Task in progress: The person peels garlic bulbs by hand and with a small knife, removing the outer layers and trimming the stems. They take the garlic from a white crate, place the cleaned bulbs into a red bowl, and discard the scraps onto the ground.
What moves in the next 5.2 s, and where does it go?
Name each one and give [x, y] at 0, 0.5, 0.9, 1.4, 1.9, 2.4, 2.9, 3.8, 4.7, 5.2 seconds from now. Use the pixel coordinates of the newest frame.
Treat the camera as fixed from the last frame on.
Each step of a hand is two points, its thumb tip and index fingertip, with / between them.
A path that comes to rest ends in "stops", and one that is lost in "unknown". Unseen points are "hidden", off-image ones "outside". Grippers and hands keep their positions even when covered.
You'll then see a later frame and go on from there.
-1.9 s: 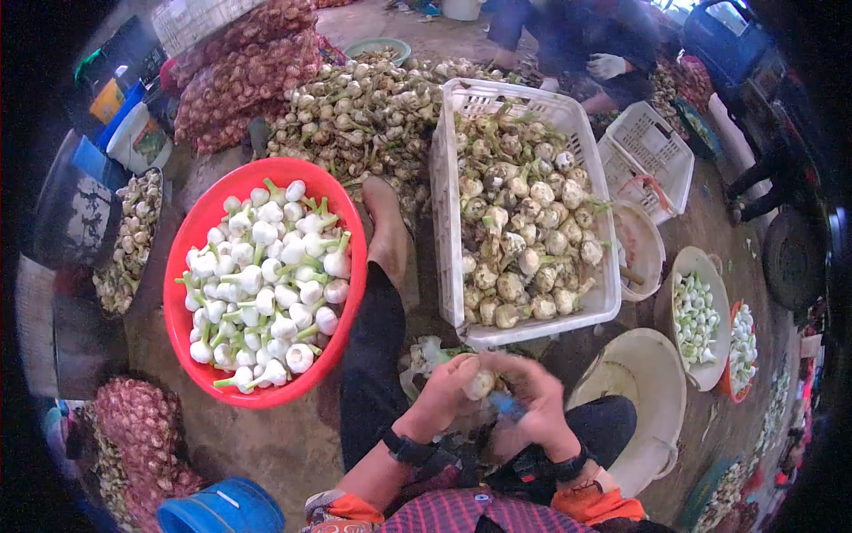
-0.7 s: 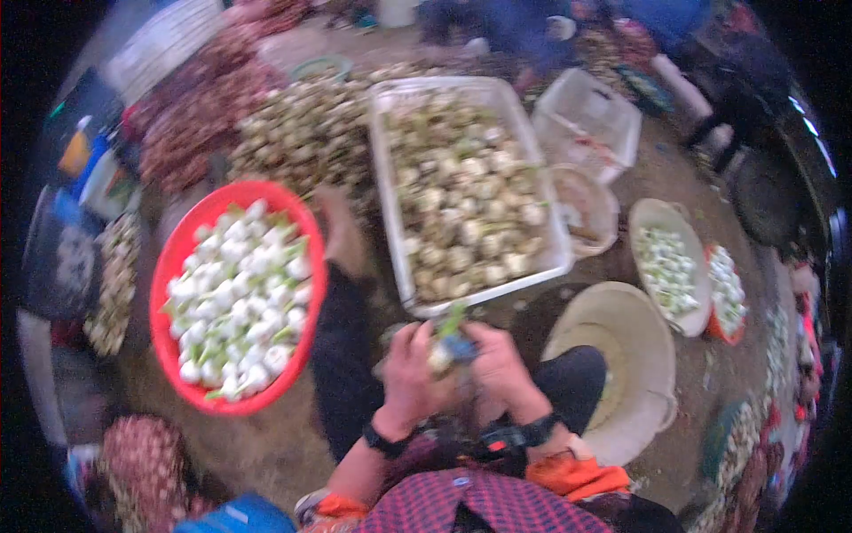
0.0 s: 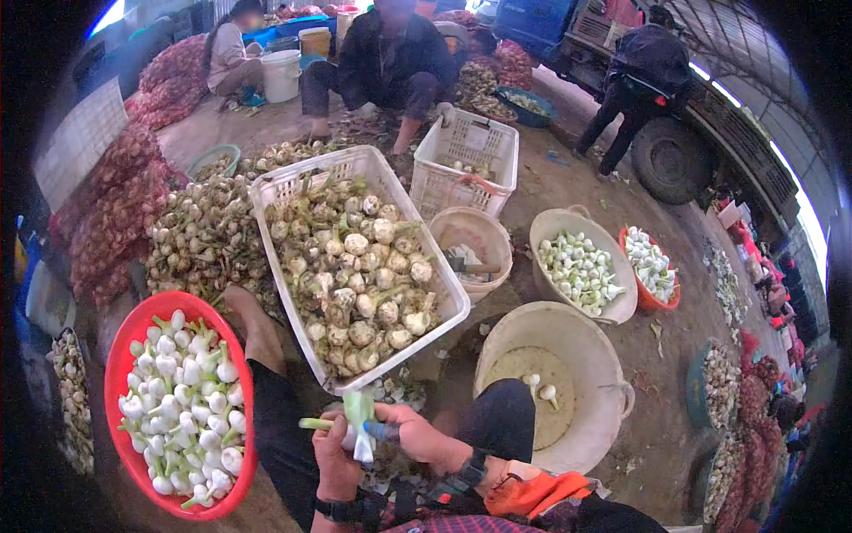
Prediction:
small blue-handled knife: [378, 429] [383, 421] [388, 414] [363, 432] [361, 415] [388, 427] [473, 327] [369, 421] [380, 421] [375, 426]
garlic bulb with green stem: [345, 432] [327, 420] [290, 416] [319, 409] [336, 405] [354, 417] hidden hidden hidden hidden
left hand: [344, 421]/[344, 411] [299, 404]/[321, 385] [272, 400]/[295, 379] [289, 402]/[314, 381] [323, 406]/[323, 388] [331, 403]/[353, 393] [370, 400]/[381, 398] [375, 430]/[345, 397] [362, 433]/[367, 410] [346, 430]/[352, 414]
right hand: [367, 431]/[351, 419] [407, 451]/[388, 423] [372, 415]/[372, 407] [357, 430]/[348, 406] [371, 418]/[351, 400] [389, 432]/[373, 402] [475, 334]/[475, 324] [356, 419]/[350, 395] [388, 424]/[373, 411] [375, 426]/[365, 417]

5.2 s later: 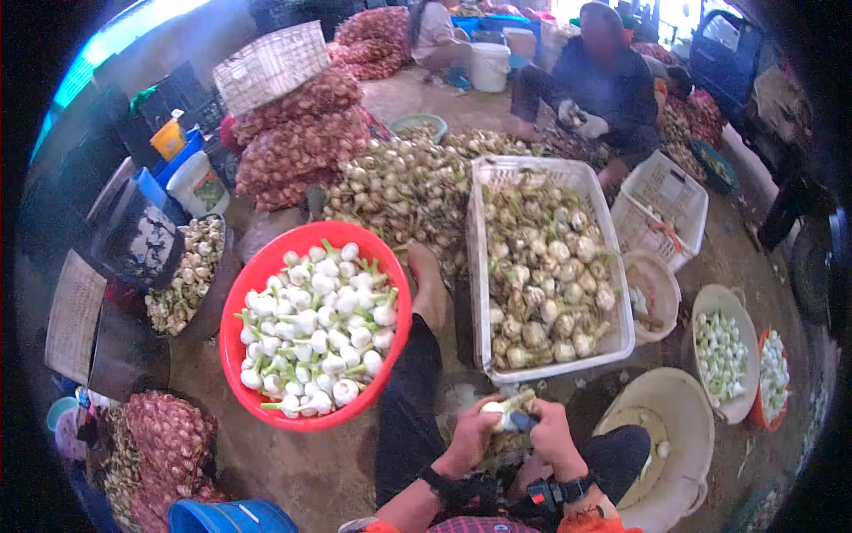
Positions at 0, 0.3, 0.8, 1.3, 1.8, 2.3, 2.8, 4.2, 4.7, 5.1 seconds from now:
small blue-handled knife: [520, 420] [523, 426] [533, 426] [548, 421] [503, 424] [524, 441] [501, 437] [524, 411] [512, 430] [494, 443]
garlic bulb with green stem: [497, 414] [493, 416] [509, 409] [476, 398] [489, 408] [473, 402] [488, 409] [498, 409] [499, 409] [469, 400]
left hand: [498, 413]/[506, 401] [484, 400]/[511, 411] [524, 413]/[514, 391] [468, 384]/[485, 374] [486, 391]/[498, 373] [460, 376]/[487, 363] [474, 384]/[507, 378] [500, 413]/[492, 376] [504, 414]/[497, 382] [442, 385]/[486, 376]
right hand: [520, 420]/[516, 408] [523, 428]/[521, 413] [531, 412]/[520, 404] [545, 424]/[539, 411] [506, 433]/[502, 409] [515, 451]/[514, 442] [507, 440]/[499, 429] [533, 410]/[527, 397] [515, 434]/[515, 415] [513, 449]/[508, 441]

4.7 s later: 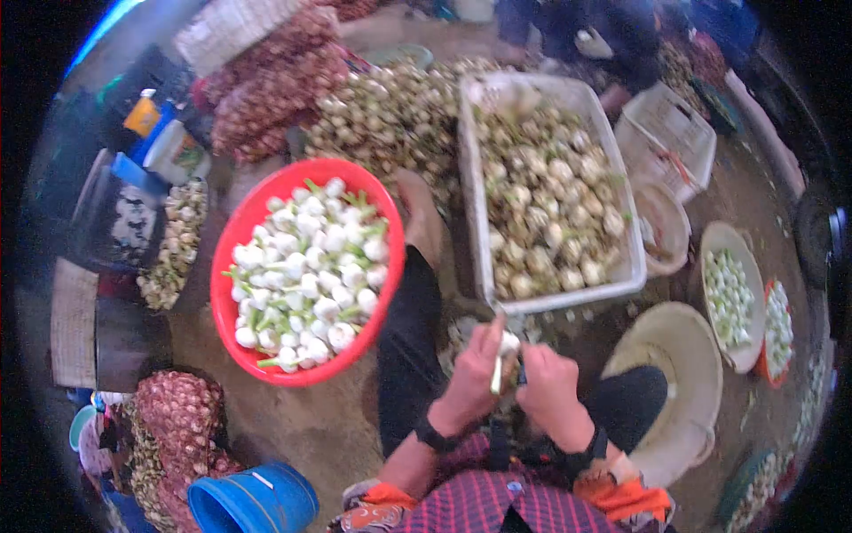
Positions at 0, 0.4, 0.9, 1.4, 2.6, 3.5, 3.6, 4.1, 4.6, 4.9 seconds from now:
small blue-handled knife: [522, 370] [502, 383] [545, 356] [615, 333] hidden [543, 313] [549, 317] [556, 335] [549, 350] [544, 341]
garlic bulb with green stem: [506, 346] [471, 338] [517, 330] [542, 324] hidden hidden hidden hidden hidden hidden
garlic bulb with green stem: hidden hidden hidden hidden hidden [531, 322] [533, 322] [524, 331] [521, 343] [513, 335]
left hand: [512, 352]/[502, 315] [439, 321]/[489, 308] [494, 316]/[529, 316] [526, 312]/[556, 309] [541, 318]/[546, 314] [549, 328]/[529, 296] [551, 332]/[531, 297] [548, 350]/[531, 311] [540, 361]/[544, 325] [530, 359]/[522, 322]
right hand: [525, 375]/[524, 353] [522, 389]/[516, 380] [551, 360]/[547, 332] [611, 322]/[607, 322] [610, 258]/[617, 247] [543, 323]/[542, 287] [548, 323]/[547, 292] [558, 341]/[555, 298] [541, 344]/[536, 311] [542, 346]/[536, 320]

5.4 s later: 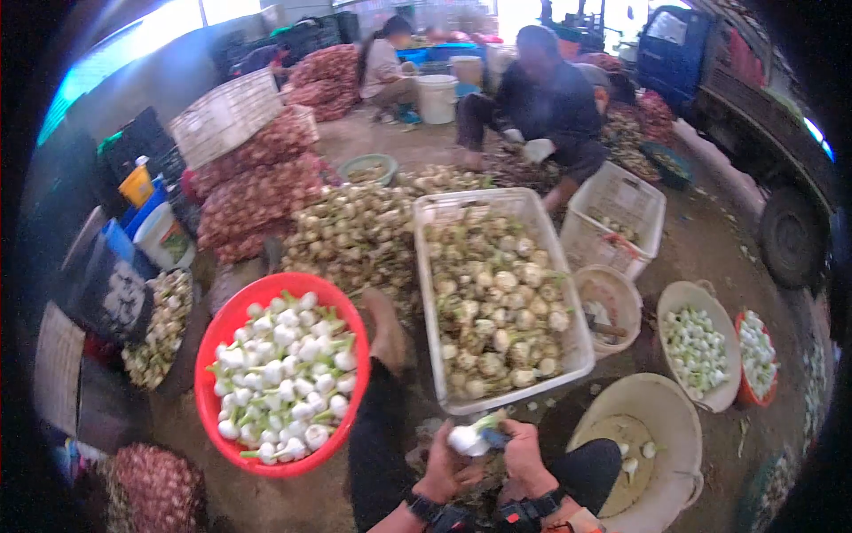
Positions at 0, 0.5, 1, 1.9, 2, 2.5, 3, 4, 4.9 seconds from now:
small blue-handled knife: [491, 436] [520, 420] [479, 438] [496, 440] [509, 411] [494, 354] [522, 402] [491, 436] [484, 429]
garlic bulb with green stem: [467, 438] [471, 442] [456, 429] [451, 436] [412, 413] hidden hidden hidden hidden
garlic bulb with green stem: hidden hidden hidden hidden hidden [492, 341] [460, 417] [469, 440] [456, 421]
left hand: [447, 425]/[479, 439] [468, 452]/[476, 424] [456, 439]/[455, 409] [451, 438]/[454, 427] [400, 409]/[411, 402] [388, 380]/[396, 371] [467, 424]/[455, 408] [443, 433]/[471, 433] [465, 428]/[451, 404]
right hand: [496, 439]/[483, 425] [523, 412]/[510, 407] [491, 438]/[480, 419] [503, 439]/[495, 432] [507, 406]/[505, 394] [499, 354]/[495, 326] [526, 393]/[524, 375] [487, 439]/[483, 413] [483, 427]/[470, 407]

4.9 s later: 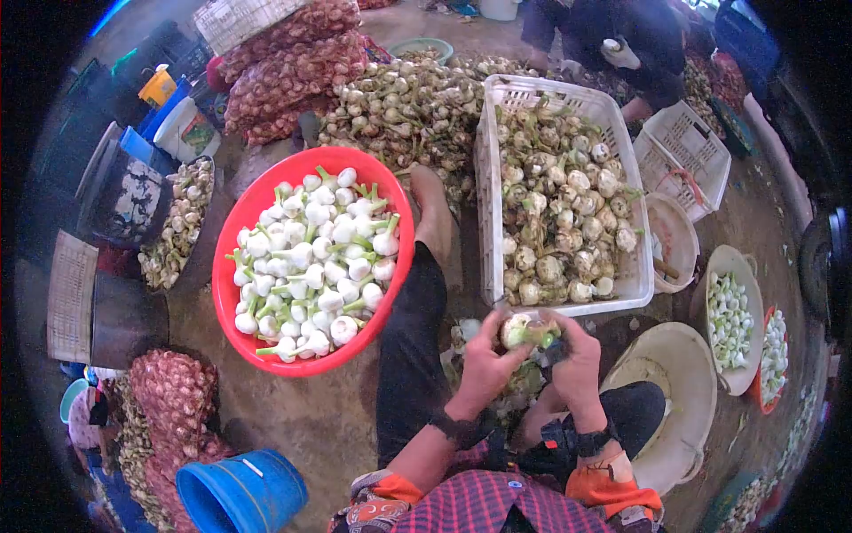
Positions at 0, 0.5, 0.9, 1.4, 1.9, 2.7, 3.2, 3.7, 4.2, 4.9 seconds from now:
small blue-handled knife: [554, 346] [577, 324] [541, 359] [553, 333] [544, 249] [572, 285] [554, 281] [580, 239] [553, 317] [556, 322]
garlic bulb with green stem: [522, 332] [512, 345] [514, 342] [529, 369] [500, 349] hidden hidden hidden hidden [501, 359]
garlic bulb with green stem: hidden hidden hidden hidden [535, 211] [535, 282] [538, 287] [556, 237] [530, 309] [510, 320]
left hand: [531, 342]/[517, 309] [518, 363]/[508, 312] [515, 363]/[520, 319] [532, 380]/[539, 332] [487, 325]/[504, 333] [544, 293]/[531, 267] [544, 304]/[534, 265] [557, 257]/[555, 212] [534, 329]/[524, 280] [493, 307]/[524, 308]
right hand: [551, 343]/[544, 317] [575, 318]/[569, 307] [556, 365]/[538, 331] [559, 333]/[563, 324] [555, 241]/[541, 213] [572, 290]/[560, 266] [552, 284]/[546, 254] [579, 240]/[570, 202] [557, 322]/[553, 285] [555, 320]/[545, 299]

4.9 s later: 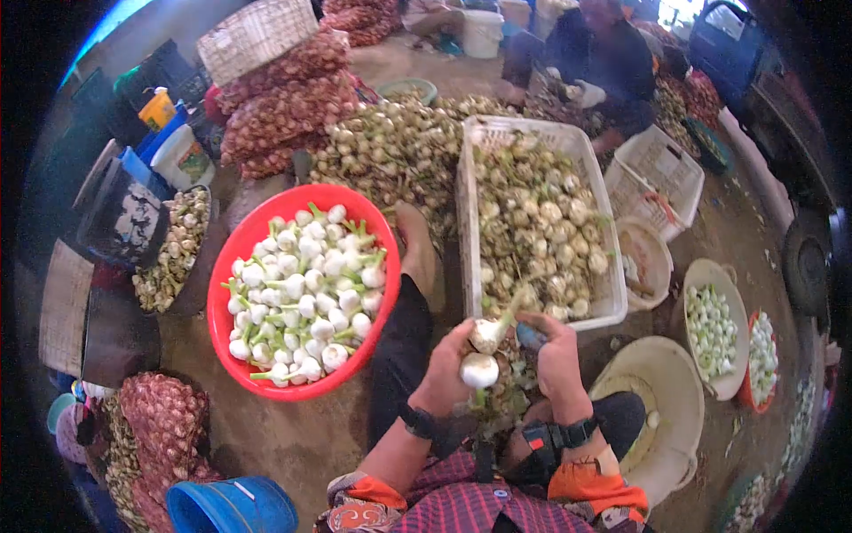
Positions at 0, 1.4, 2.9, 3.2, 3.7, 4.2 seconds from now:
small blue-handled knife: [528, 336] [522, 359] [548, 355] [526, 391] [512, 377] hidden
garlic bulb with green stem: [479, 370] [485, 389] [482, 430] [478, 407] [478, 419] [479, 400]
garlic bulb with green stem: [486, 336] [491, 353] [496, 393] [482, 371] [499, 389] [487, 362]
left hand: [470, 324]/[498, 325] [491, 362]/[490, 341] [496, 398]/[508, 383] [485, 381]/[487, 349] [503, 403]/[512, 360] [501, 374]/[496, 360]
right hand: [527, 335]/[517, 317] [514, 357]/[501, 335] [548, 364]/[548, 355] [541, 397]/[531, 387] [523, 383]/[519, 370] [538, 383]/[519, 344]

